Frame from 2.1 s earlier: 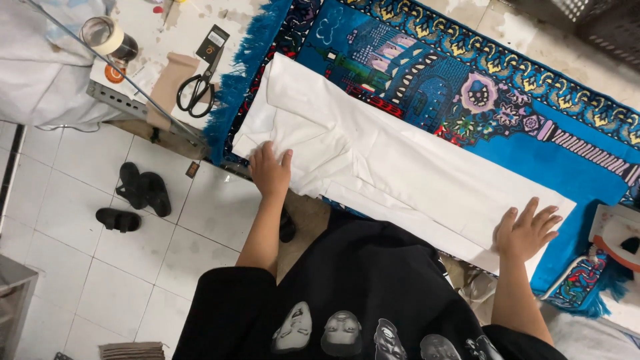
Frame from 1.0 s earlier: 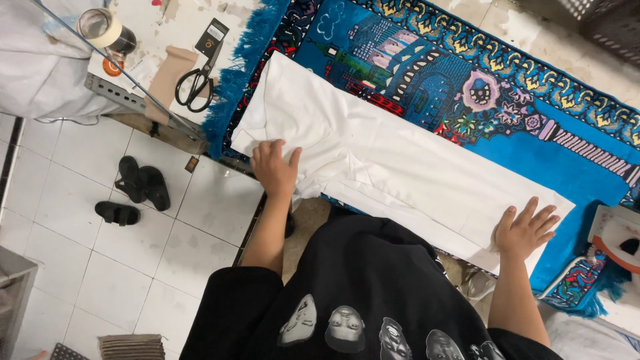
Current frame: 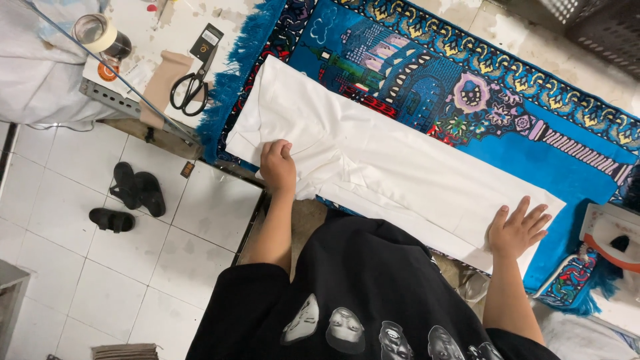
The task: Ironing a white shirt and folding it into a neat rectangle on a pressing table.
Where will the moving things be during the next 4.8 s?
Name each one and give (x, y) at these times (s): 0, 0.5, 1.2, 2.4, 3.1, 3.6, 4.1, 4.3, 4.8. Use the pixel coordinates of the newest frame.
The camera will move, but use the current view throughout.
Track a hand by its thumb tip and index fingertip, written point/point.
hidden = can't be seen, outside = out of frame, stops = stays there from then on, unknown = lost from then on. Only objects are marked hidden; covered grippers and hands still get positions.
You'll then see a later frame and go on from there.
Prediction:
left hand: (285, 146)/(289, 146) (261, 147)/(267, 144) (285, 71)/(262, 73) (382, 144)/(379, 121) (287, 71)/(280, 57) (392, 132)/(394, 102) (360, 110)/(357, 89) (343, 97)/(336, 73) (319, 62)/(280, 51)
right hand: (507, 208)/(530, 197) (508, 207)/(529, 197) (510, 181)/(524, 170) (427, 179)/(440, 154) (517, 198)/(544, 182) (451, 183)/(476, 164) (511, 208)/(524, 192) (511, 209)/(530, 195) (519, 207)/(555, 205)

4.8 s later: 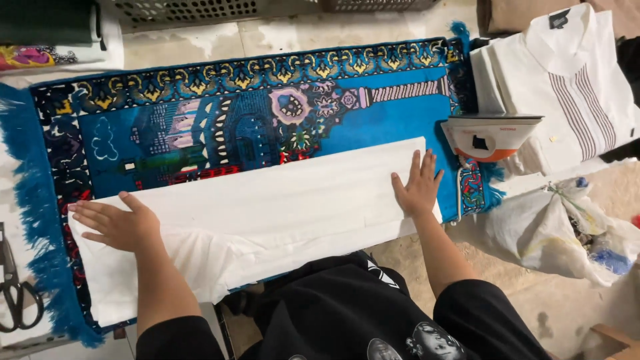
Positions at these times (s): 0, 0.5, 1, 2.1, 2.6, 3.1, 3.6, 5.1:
white shirt: (265, 220) (265, 220) (265, 220) (270, 209) (258, 215) (256, 211) stops
white and orange iron: (488, 137) (488, 137) (488, 137) (488, 137) (484, 132) (380, 178) (387, 172) (135, 196)
left hand: (119, 190)/(74, 205) (105, 215)/(62, 217) (232, 258)/(205, 241) (188, 213)/(192, 214) (217, 319)/(224, 333) (228, 316)/(212, 305) (237, 236)/(213, 214) (158, 279)/(127, 267)
right hand: (394, 172)/(417, 149) (398, 177)/(420, 156) (393, 221)/(402, 198) (471, 163)/(516, 170) (469, 148)/(485, 145) (388, 174)/(394, 173) (388, 161)/(402, 168) (137, 201)/(129, 183)

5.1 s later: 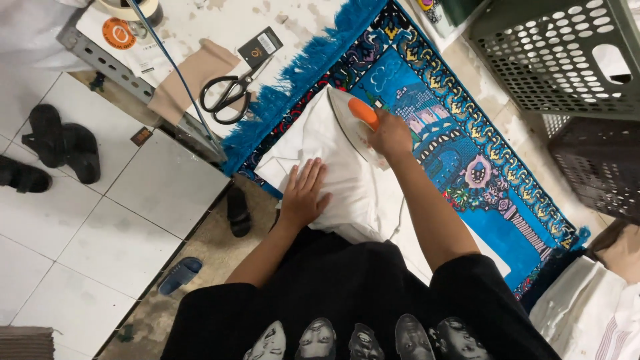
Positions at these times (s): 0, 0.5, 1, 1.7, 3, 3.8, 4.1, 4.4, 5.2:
white and orange iron: (358, 122) (363, 118) (446, 212) (490, 264) (430, 219) (462, 269) (476, 276) (486, 285) (361, 148)
left hand: (332, 192)/(327, 164) (332, 195)/(324, 167) (332, 196)/(323, 168) (407, 253)/(414, 232) (397, 215)/(402, 191) (395, 216)/(409, 202) (395, 217)/(408, 201) (394, 217)/(403, 191) (340, 203)/(332, 173)
right hand: (370, 133)/(373, 116) (373, 128)/(379, 115) (458, 221)/(463, 210) (505, 277)/(506, 267) (442, 229)/(445, 229) (479, 279)/(487, 279) (496, 288)/(500, 292) (506, 299)/(513, 303) (384, 165)/(383, 146)

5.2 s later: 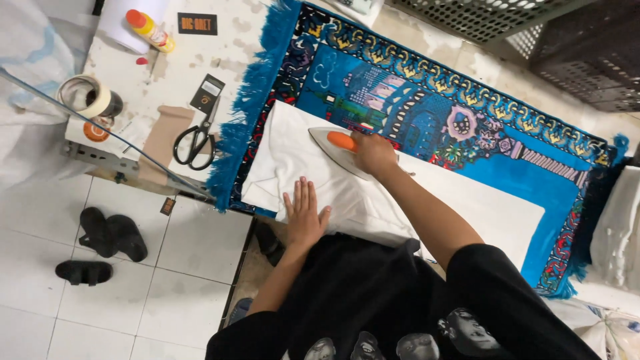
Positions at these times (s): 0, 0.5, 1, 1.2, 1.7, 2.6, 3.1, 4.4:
white and orange iron: (340, 148) (330, 138) (481, 190) (526, 207) (576, 229) (571, 241) stops
left hand: (329, 206)/(312, 181) (330, 207)/(312, 182) (331, 205)/(311, 181) (331, 204)/(310, 178) (346, 166)/(340, 162) (329, 256)/(334, 263) (301, 267)/(295, 266) (281, 190)/(272, 183)
right hand: (357, 156)/(351, 140) (349, 144)/(346, 132) (508, 205)/(512, 193) (556, 214)/(566, 214) (607, 254)/(623, 249) (544, 277)/(571, 287) (479, 288)/(485, 295) (339, 258)/(338, 267)

